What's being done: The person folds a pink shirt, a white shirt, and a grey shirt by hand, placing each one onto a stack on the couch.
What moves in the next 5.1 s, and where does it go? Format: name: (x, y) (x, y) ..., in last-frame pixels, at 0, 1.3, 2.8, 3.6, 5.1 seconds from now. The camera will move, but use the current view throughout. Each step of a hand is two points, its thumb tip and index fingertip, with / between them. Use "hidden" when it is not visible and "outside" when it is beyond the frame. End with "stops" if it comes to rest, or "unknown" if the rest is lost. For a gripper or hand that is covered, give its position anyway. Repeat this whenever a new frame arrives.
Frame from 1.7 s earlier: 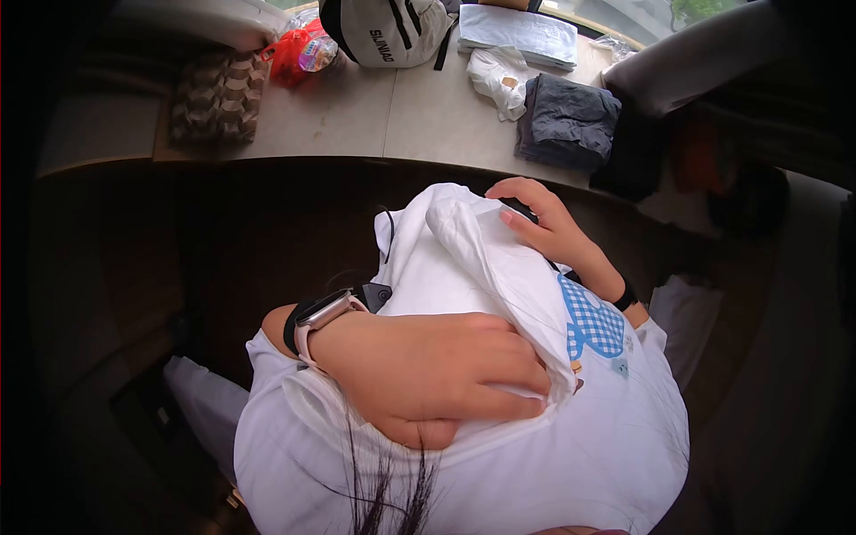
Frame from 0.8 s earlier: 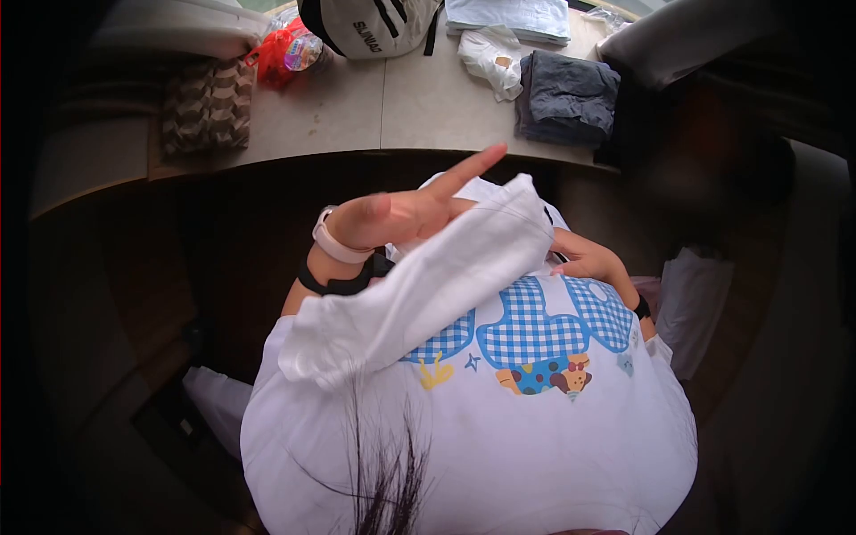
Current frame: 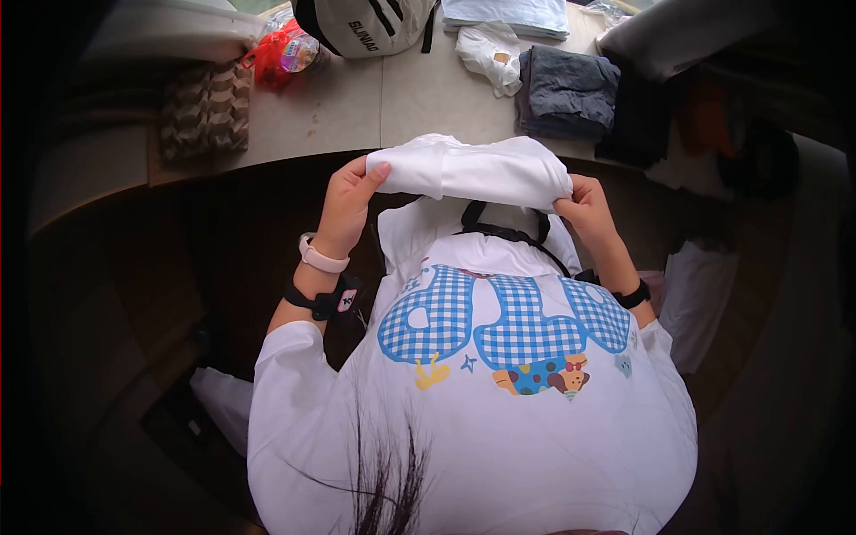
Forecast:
white shirt with small black logo: (468, 171) (482, 212) (501, 304) (503, 221) (627, 301)
left hand: (384, 163)/(399, 157) (405, 261)/(408, 237) (373, 355)/(487, 264) (436, 221)/(450, 205) (689, 160)/(706, 264)
right hand: (554, 205)/(539, 184) (563, 264)/(571, 224) (607, 365)/(533, 279) (575, 233)/(561, 216) (679, 402)/(682, 379)

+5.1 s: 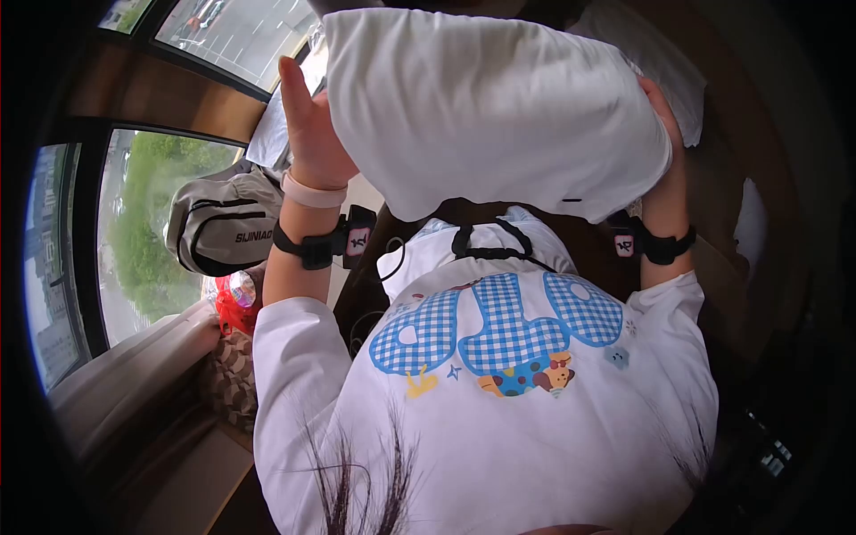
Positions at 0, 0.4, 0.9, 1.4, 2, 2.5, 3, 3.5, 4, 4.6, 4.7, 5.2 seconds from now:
white shirt with small black logo: (495, 118) (605, 210) (657, 193) (647, 112) (620, 99) (615, 100) stops
white garment with tan label: (316, 146) (316, 146) (316, 146) (316, 146) (316, 146) (316, 146) (316, 146) (316, 146) (322, 141) (259, 146) (251, 165) (191, 209)
left hand: (271, 70)/(388, 35) (579, 201)/(593, 196) (623, 153)/(633, 160) (625, 94)/(625, 84) (597, 100)/(588, 95) (575, 123)/(574, 128) (456, 165)/(457, 170) (358, 166)/(346, 176) (303, 151)/(307, 153) (226, 138)/(232, 129) (219, 171)/(225, 163) (123, 229)/(124, 231)
right hand: (653, 86)/(618, 73) (673, 203)/(646, 193) (688, 228)/(676, 204) (668, 141)/(667, 128) (641, 130)/(642, 128) (621, 145)/(625, 129) (617, 155)/(622, 162) (532, 193)/(534, 196) (460, 159)/(458, 156) (250, 116)/(232, 118) (236, 128)/(223, 128) (250, 144)/(239, 148)

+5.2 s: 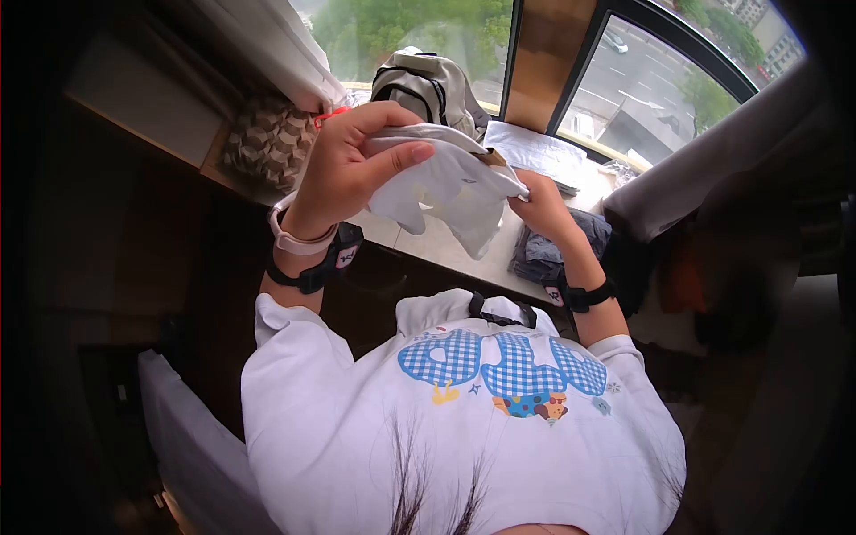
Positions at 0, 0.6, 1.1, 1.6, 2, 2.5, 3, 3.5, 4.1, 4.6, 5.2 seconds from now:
white garment with tan label: (448, 181) (463, 191) (479, 164) (502, 207) (522, 215) (498, 310) (475, 251) (532, 250) (577, 419) (589, 466) (586, 443)
left hand: (430, 155)/(426, 142) (356, 132)/(355, 134) (497, 140)/(503, 140) (463, 194)/(464, 152) (461, 232)/(458, 216) (415, 325)/(484, 293) (440, 251)/(453, 231) (458, 250)/(492, 216) (594, 399)/(605, 388) (601, 456)/(597, 457) (593, 427)/(591, 423)
right hand: (510, 200)/(505, 188) (604, 144)/(593, 141) (501, 149)/(498, 128) (525, 177)/(533, 165) (576, 223)/(582, 217) (601, 362)/(571, 330) (529, 257)/(522, 244) (578, 320)/(588, 290) (563, 467)/(578, 442) (581, 486)/(591, 482) (575, 465)/(575, 469)

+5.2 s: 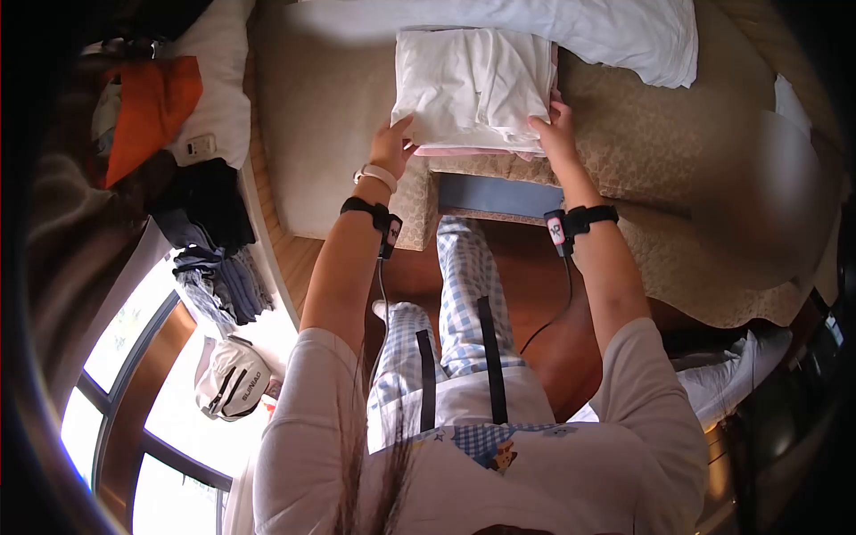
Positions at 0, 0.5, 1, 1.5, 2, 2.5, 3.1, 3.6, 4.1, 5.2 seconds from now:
white garment with tan label: (473, 91) (465, 85) (458, 99) stops
grey shirt: hidden hidden hidden hidden (192, 320) (187, 306) (208, 402) (225, 458) (212, 485) (234, 474)
stack of folded grey and blue clothes: (221, 286) (221, 286) (221, 286) (221, 281) (171, 309) (163, 299) (189, 309) stops
left hand: (409, 117)/(411, 116) (404, 215)/(412, 218) (297, 304)/(308, 303) (250, 301)/(251, 291) (186, 320)/(186, 315) (170, 338)/(172, 333) (202, 396)/(210, 377) (212, 463)/(214, 464) (208, 503)/(207, 499) (215, 480)/(206, 472)
right hand: (528, 113)/(548, 98) (492, 154)/(497, 119) (527, 280)/(531, 279) (390, 303)/(396, 301) (223, 306)/(225, 281) (211, 279)/(220, 281) (224, 430)/(206, 414) (239, 463)/(232, 434) (207, 466)/(203, 458) (271, 487)/(263, 471)

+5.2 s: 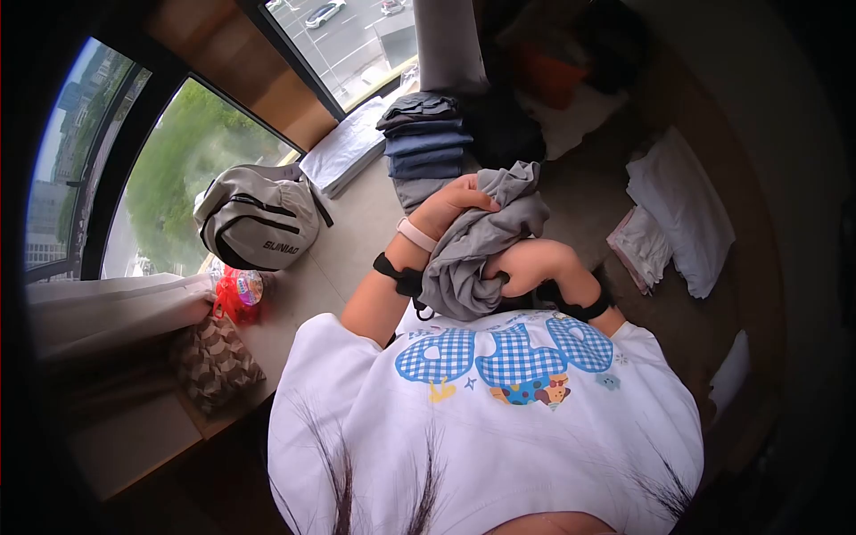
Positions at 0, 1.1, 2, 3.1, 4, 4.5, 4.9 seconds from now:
grey shirt: (481, 241) (512, 187) (478, 225) (498, 253) (458, 280) (465, 214) (453, 232)
left hand: (493, 206)/(514, 191) (526, 206)/(519, 184) (486, 201)/(483, 231) (352, 272)/(341, 258) (404, 280)/(423, 257) (448, 271)/(433, 239) (411, 280)/(381, 262)
right hand: (501, 303)/(485, 283) (534, 181)/(535, 156) (497, 207)/(490, 201) (652, 215)/(654, 215) (507, 239)/(477, 246) (520, 204)/(502, 200) (520, 206)/(512, 200)

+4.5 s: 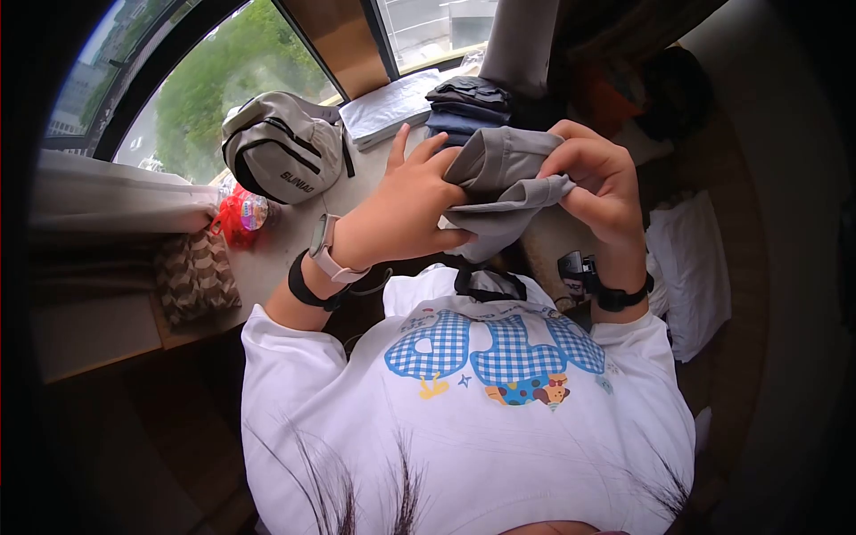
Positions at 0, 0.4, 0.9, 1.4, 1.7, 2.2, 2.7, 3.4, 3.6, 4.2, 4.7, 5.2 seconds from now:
grey shirt: (502, 187) (484, 202) (504, 219) (486, 224) (451, 212) (408, 196) (396, 201) (408, 186) (428, 185) (432, 197) (444, 202) (453, 207)
left hand: (465, 241)/(460, 206) (428, 235)/(404, 210) (513, 234)/(502, 199) (488, 229)/(462, 204) (465, 202)/(440, 191) (400, 181)/(374, 166) (371, 189)/(351, 173) (320, 163)/(303, 154) (312, 162)/(290, 155) (324, 166)/(294, 159) (338, 171)/(306, 162) (332, 165)/(330, 154)
right hand: (560, 191)/(545, 182) (554, 198)/(549, 191) (537, 216)/(529, 206) (510, 218)/(511, 212) (488, 219)/(489, 204) (451, 217)/(448, 203) (449, 211)/(437, 197) (521, 182)/(529, 179) (550, 185)/(554, 182) (560, 213)/(559, 208) (566, 228)/(569, 226) (581, 233)/(593, 235)

